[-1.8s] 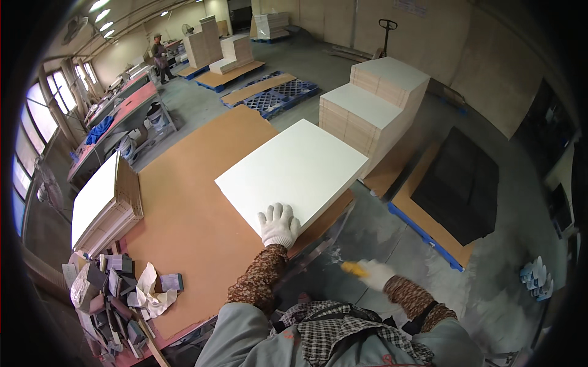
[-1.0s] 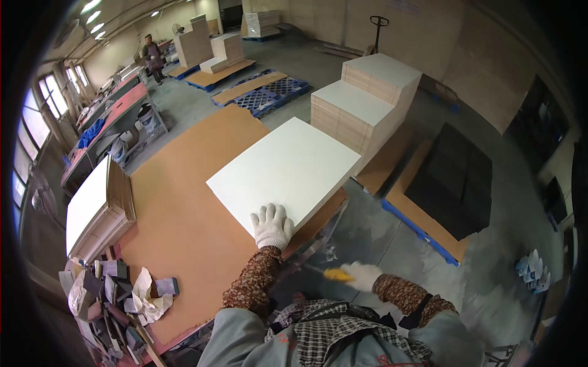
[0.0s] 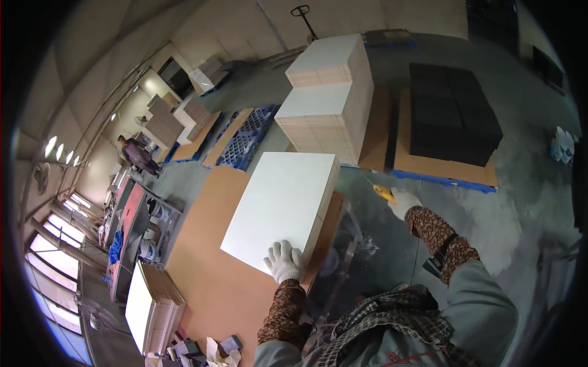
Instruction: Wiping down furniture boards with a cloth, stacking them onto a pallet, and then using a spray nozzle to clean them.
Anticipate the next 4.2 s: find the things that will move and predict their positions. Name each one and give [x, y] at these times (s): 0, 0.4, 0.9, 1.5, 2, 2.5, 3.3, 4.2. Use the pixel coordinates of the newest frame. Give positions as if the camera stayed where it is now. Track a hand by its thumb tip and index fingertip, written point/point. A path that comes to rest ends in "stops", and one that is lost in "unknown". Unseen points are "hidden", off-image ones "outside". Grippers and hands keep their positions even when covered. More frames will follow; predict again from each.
yellow air spray gun with hose: [383, 193] [361, 286] [366, 262] [370, 234] [386, 211] [369, 255] [401, 213] [385, 190]
left hand: [296, 252]/[288, 245] [295, 252]/[286, 246] [296, 253]/[286, 245] [294, 254]/[284, 246] [294, 253]/[283, 244] [294, 253]/[282, 244] [292, 255]/[281, 246] [281, 256]/[274, 248]
right hand: [389, 206]/[393, 198] [376, 287]/[370, 277] [379, 267]/[378, 259] [380, 241]/[380, 234] [392, 220]/[394, 213] [381, 259]/[380, 251] [406, 217]/[409, 212] [397, 191]/[394, 185]

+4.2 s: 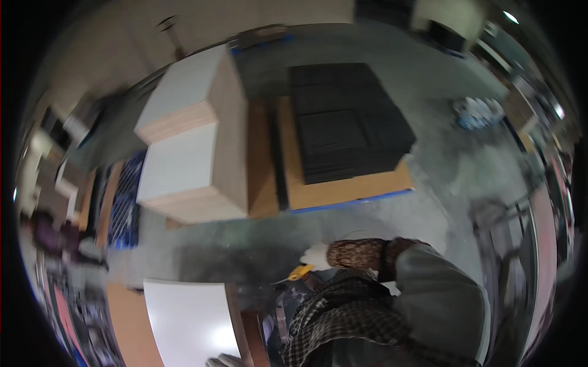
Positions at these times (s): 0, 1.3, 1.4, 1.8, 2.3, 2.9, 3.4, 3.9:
yellow air spray gun with hose: [299, 272] [253, 226] [251, 228] [247, 227] [236, 232] [241, 233] [209, 237] [253, 232]
left hand: [222, 359]/[212, 356] [200, 297]/[195, 310] [200, 295]/[194, 311] [202, 293]/[196, 310] [201, 293]/[194, 308] [205, 299]/[198, 313] stops
right hand: [314, 270]/[308, 263] [258, 220]/[245, 226] [258, 223]/[246, 230] [253, 228]/[242, 231] [244, 232]/[238, 230] [248, 231]/[243, 231] [214, 236]/[215, 233] [258, 225]/[254, 223]

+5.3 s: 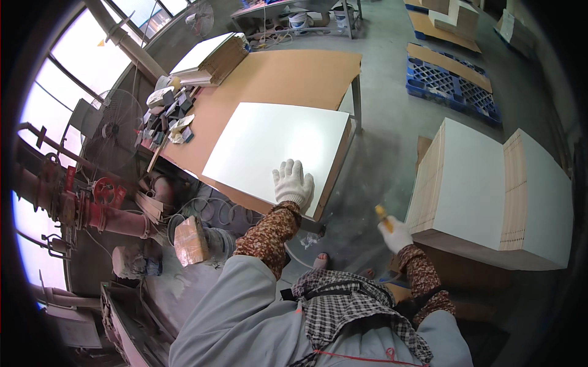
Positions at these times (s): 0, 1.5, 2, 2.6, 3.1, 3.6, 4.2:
yellow air spray gun with hose: [383, 217] [367, 245] [384, 215] [366, 210] [382, 170] [376, 169] [376, 175]
right hand: [382, 224]/[385, 221] [372, 252]/[374, 246] [379, 223]/[380, 228] [368, 223]/[372, 230] [377, 182]/[379, 190] [375, 179]/[377, 183] [378, 184]/[381, 185]

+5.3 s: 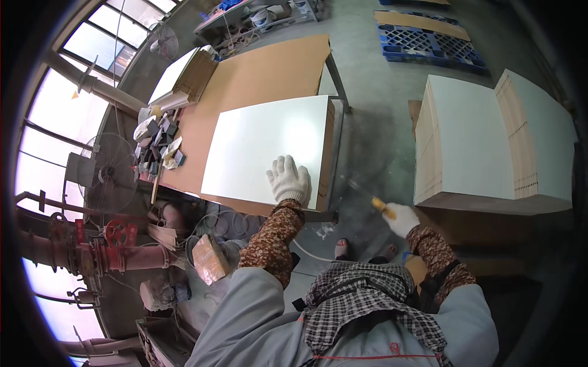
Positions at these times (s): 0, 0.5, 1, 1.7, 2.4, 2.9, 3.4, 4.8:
yellow air spray gun with hose: [381, 207] [361, 242] [323, 243] [270, 251] [280, 260] [189, 193] [143, 218] [193, 243]
left hand: [302, 167]/[287, 156] [301, 172]/[293, 163] [268, 172]/[263, 160] [242, 176]/[240, 164] [217, 193]/[214, 180] [200, 210]/[205, 206] [167, 212]/[170, 211] [200, 240]/[203, 239]
right hand: [385, 217]/[386, 215] [369, 254]/[369, 248] [331, 256]/[335, 249] [280, 262]/[283, 257] [278, 275]/[283, 265] [188, 200]/[190, 188] [165, 226]/[164, 212] [242, 225]/[253, 218]

